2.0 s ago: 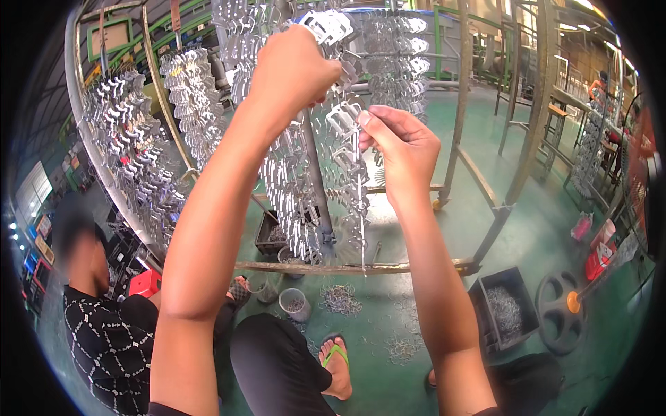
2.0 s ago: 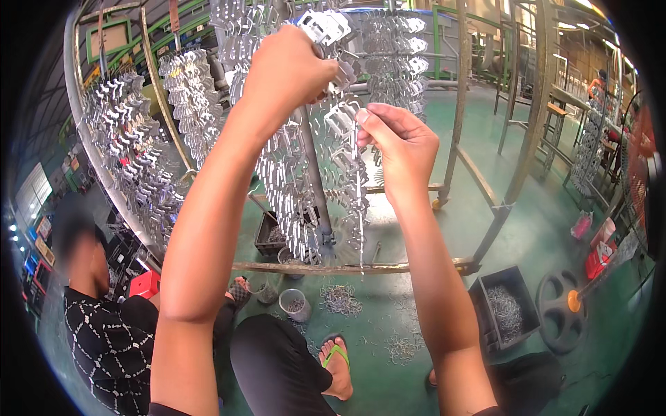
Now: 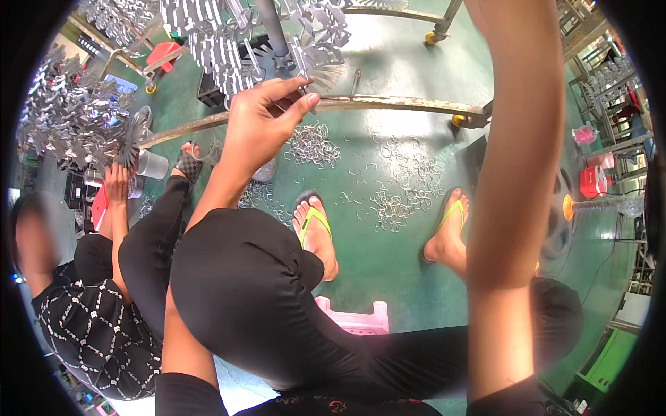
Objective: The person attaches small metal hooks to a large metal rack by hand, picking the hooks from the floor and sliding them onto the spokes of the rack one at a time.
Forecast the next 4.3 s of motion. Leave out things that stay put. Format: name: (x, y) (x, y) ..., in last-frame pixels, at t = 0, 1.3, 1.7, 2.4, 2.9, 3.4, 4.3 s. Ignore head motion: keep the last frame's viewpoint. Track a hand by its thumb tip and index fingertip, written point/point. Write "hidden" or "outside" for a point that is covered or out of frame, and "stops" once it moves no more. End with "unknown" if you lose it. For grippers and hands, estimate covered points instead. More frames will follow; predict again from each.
chain of silver metal brackets: (299, 47) (245, 60) (239, 62) (246, 64) (279, 52) (275, 29) (283, 30)
small metal hook: hidden hidden (351, 148) (285, 114) (291, 116) (277, 109) hidden
left hand: (302, 103)/(299, 85) (274, 105)/(265, 82) (268, 109)/(259, 84) (275, 116)/(268, 89) (284, 126)/(282, 118) (285, 118)/(282, 115) (265, 98)/(276, 99)
right hand: outside (376, 185)/(381, 182) (352, 155)/(356, 152) (294, 124)/(295, 114) (295, 117)/(294, 110) (284, 104)/(300, 104) (291, 97)/(306, 98)

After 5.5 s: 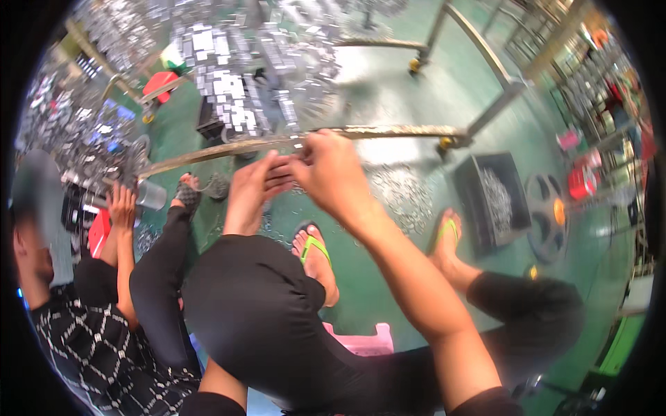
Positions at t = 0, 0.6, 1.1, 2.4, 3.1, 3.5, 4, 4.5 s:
second chain of silver metal brackets: hidden (249, 91) (250, 100) (255, 97) (276, 88) (267, 63) (282, 40) hidden
single silver metal bracket: hidden hidden hidden hidden (294, 151) (284, 138) (303, 124) (318, 152)
left hand: (278, 151)/(290, 156) (283, 159)/(285, 146) (290, 158)/(292, 144) (292, 162)/(294, 146) (302, 172)/(306, 152) (268, 151)/(269, 149) (292, 90)/(276, 108) (320, 161)/(318, 149)
right hand: (304, 159)/(318, 159) (294, 189)/(297, 182) (348, 225)/(348, 225) (359, 243)/(366, 243) (321, 122)/(317, 113) (293, 117)/(291, 107) (311, 106)/(311, 103) (348, 137)/(353, 139)

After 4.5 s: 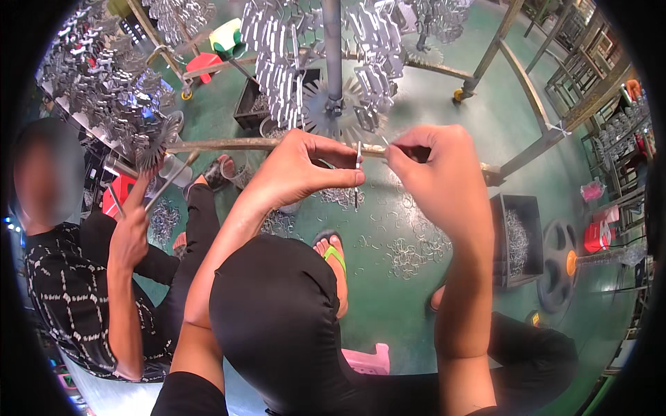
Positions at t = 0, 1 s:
small metal hook: (386, 141) (360, 158)
left hand: (360, 180)/(357, 163) (357, 192)/(350, 178)
right hand: (397, 158)/(400, 160) (373, 162)/(369, 161)

